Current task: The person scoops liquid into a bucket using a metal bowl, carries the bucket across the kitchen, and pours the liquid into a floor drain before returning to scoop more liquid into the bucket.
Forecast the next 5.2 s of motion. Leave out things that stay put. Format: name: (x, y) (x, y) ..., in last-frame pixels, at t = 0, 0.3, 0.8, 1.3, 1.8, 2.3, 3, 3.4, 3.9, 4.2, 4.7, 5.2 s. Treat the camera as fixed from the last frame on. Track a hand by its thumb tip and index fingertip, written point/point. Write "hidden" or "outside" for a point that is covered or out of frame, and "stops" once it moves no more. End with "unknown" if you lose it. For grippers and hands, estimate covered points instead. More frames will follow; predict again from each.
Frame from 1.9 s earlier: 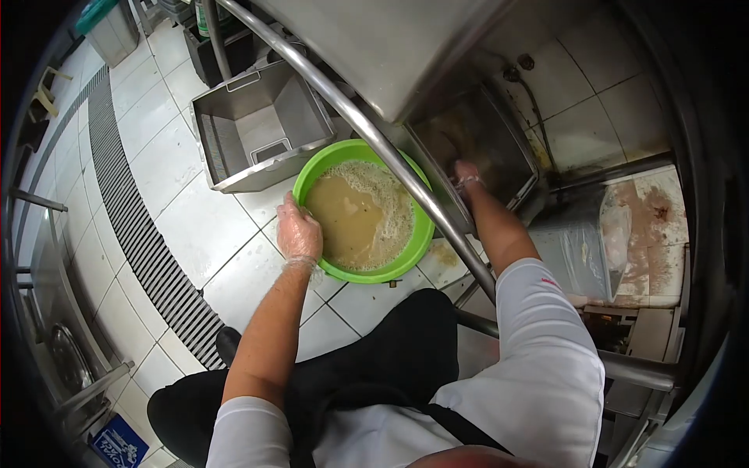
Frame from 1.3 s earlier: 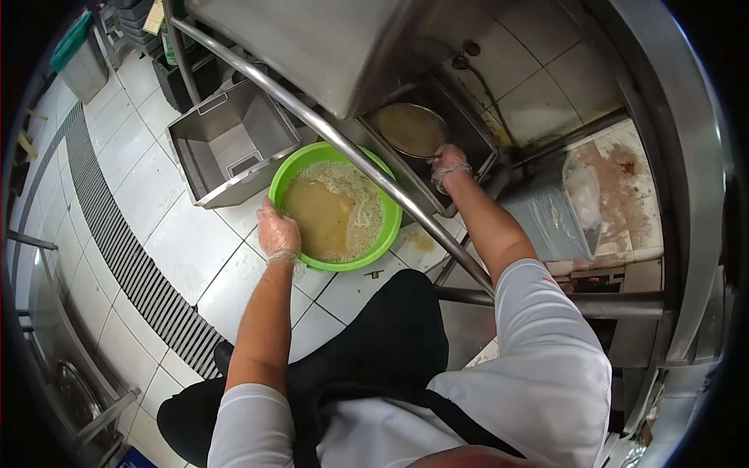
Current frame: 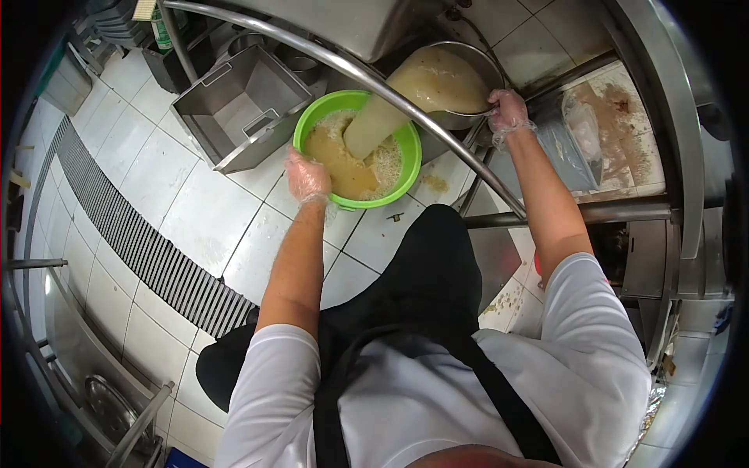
green plastic bucket: (357, 150) (356, 150) (356, 150) (356, 150) (357, 150) (358, 150) (361, 150) (361, 151) (337, 144) (359, 157) (353, 161) (330, 180)
round metal bowl: (451, 85) (454, 82) (458, 78) (453, 77) (437, 82) (433, 81) (481, 87) (496, 97) (417, 217) (412, 236) (420, 228) (407, 210)
left hand: (310, 162)/(291, 148) (310, 163)/(291, 148) (309, 163)/(290, 149) (309, 163)/(291, 148) (310, 163)/(291, 149) (309, 159)/(290, 148) (308, 156)/(294, 147) (308, 157)/(299, 143) (310, 156)/(308, 148) (311, 158)/(310, 151) (301, 169)/(299, 156) (274, 194)/(273, 180)
right hand: (492, 94)/(494, 94) (494, 88)/(496, 89) (498, 78)/(499, 77) (493, 69)/(495, 73) (475, 71)/(479, 72) (469, 72)/(474, 73) (514, 102)/(509, 102) (554, 128)/(561, 136) (476, 225)/(480, 219) (450, 246)/(455, 240) (451, 248)/(452, 240) (428, 224)/(430, 224)

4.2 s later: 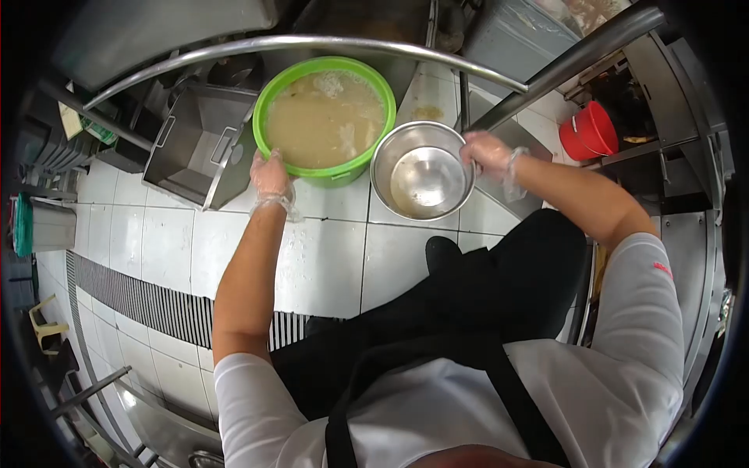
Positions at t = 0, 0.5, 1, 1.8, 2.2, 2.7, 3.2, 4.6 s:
green plastic bucket: (324, 121) (320, 128) (306, 157) (291, 180) (292, 180) (297, 176) (320, 187) (103, 351)
round metal bowl: (423, 171) (429, 160) (409, 150) (378, 119) stops
left hand: (277, 147)/(274, 142) (272, 163)/(265, 152) (257, 200)/(253, 188) (248, 227)/(241, 214) (270, 231)/(269, 228) (170, 237)/(198, 257) (245, 252)/(244, 247) (106, 402)/(120, 403)
right hand: (465, 160)/(467, 152) (470, 164)/(467, 156) (435, 153)/(437, 151) (391, 154)/(395, 160) (388, 113)/(395, 124) (329, 114)/(339, 126) (343, 121)/(355, 124) (87, 258)/(108, 264)

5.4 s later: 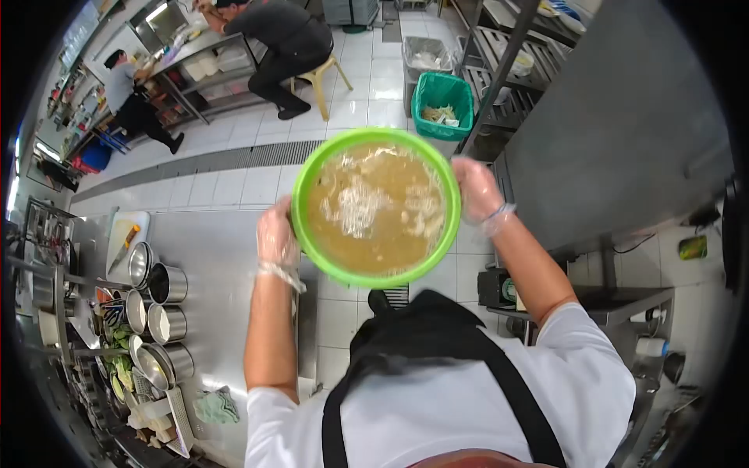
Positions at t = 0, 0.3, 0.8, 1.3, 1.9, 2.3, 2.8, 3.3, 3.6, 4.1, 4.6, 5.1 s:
green plastic bucket: (376, 208) (364, 96) (360, 19) outside outside outside (414, 7) (413, 21) stops
left hand: (287, 195)/(301, 201) (292, 88)/(301, 94) (319, 12)/(324, 15) outside outside outside (396, 7)/(395, 8) (396, 18)/(395, 20) (401, 20)/(399, 21) (403, 19)/(402, 21) stops
right hand: (455, 163)/(446, 170) (429, 75)/(422, 79) (402, 11)/(395, 13) outside outside outside (431, 5)/(429, 9) (428, 21)/(428, 25) (429, 20)/(429, 23) (427, 19)/(429, 20) (426, 18)/(425, 19) (423, 13)/(421, 14)

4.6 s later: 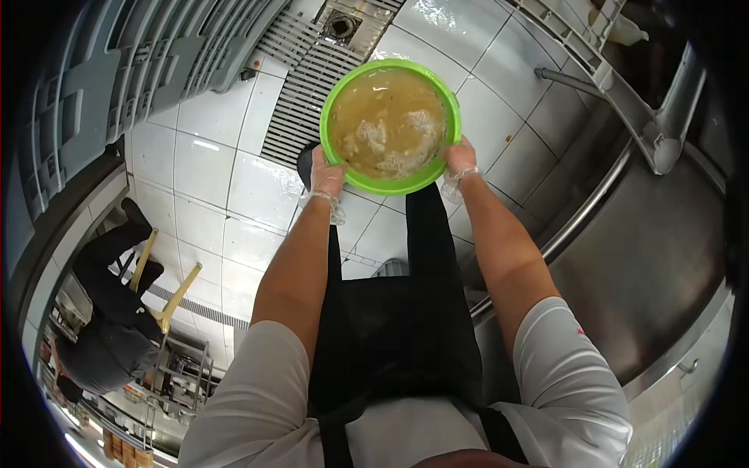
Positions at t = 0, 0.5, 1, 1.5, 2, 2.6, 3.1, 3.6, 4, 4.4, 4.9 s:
green plastic bucket: (390, 126) (395, 108) (393, 91) (390, 86) (388, 83) (387, 91) (387, 97) (386, 94) stops
left hand: (346, 164)/(333, 144) (356, 151)/(339, 134) (349, 133)/(333, 118) (343, 122)/(332, 110) (340, 122)/(331, 112) (339, 128)/(330, 117) (337, 128)/(337, 129) (324, 122)/(324, 123) (322, 116)/(320, 118) (324, 123)/(321, 119) (319, 131)/(316, 117)
right hand: (445, 149)/(445, 137) (456, 125)/(454, 109) (458, 108)/(455, 97) (456, 107)/(453, 97) (454, 104)/(451, 95) (452, 111)/(450, 101) (449, 115)/(447, 106) (462, 89)/(450, 105) (462, 87)/(448, 108) (457, 86)/(445, 107) (456, 84)/(443, 103)

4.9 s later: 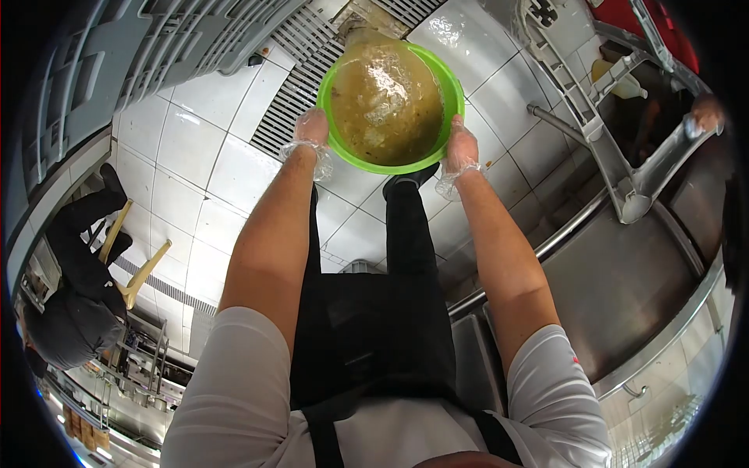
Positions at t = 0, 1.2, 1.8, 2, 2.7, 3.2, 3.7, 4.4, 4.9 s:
left hand: (320, 134)/(319, 119) (324, 123)/(321, 124) (324, 117)/(322, 120) (323, 118)/(320, 120) (323, 125)/(319, 119) (324, 123)/(319, 118) (323, 121)/(318, 119) (321, 118)/(318, 113) (319, 114)/(318, 111)
right hand: (460, 116)/(444, 130) (459, 114)/(441, 127) (456, 107)/(443, 124) (453, 105)/(444, 121) (452, 95)/(446, 112) (451, 94)/(446, 112) (449, 87)/(446, 105) (447, 83)/(445, 100) (447, 82)/(444, 99)

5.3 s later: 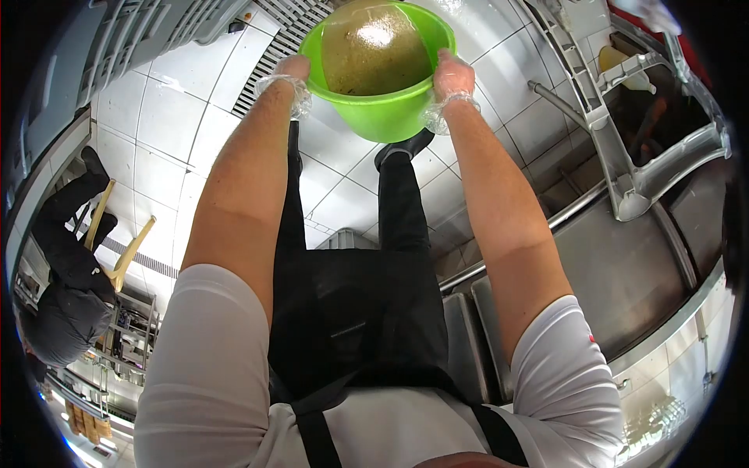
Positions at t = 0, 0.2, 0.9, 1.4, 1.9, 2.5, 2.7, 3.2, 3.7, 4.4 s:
left hand: (300, 88)/(300, 77) (301, 85)/(301, 78) (311, 86)/(312, 79) (312, 72)/(300, 68) (313, 80)/(309, 78) (313, 82)/(308, 70) (311, 69)/(304, 69) (310, 66)/(307, 71) (307, 58)/(305, 63) (312, 63)/(310, 65)
right hand: (442, 53)/(439, 66) (440, 56)/(437, 65) (427, 55)/(428, 60) (426, 53)/(427, 58) (422, 62)/(421, 66) (427, 55)/(428, 57) (427, 52)/(427, 58) (424, 49)/(426, 56) (423, 42)/(424, 49) (420, 36)/(423, 44)

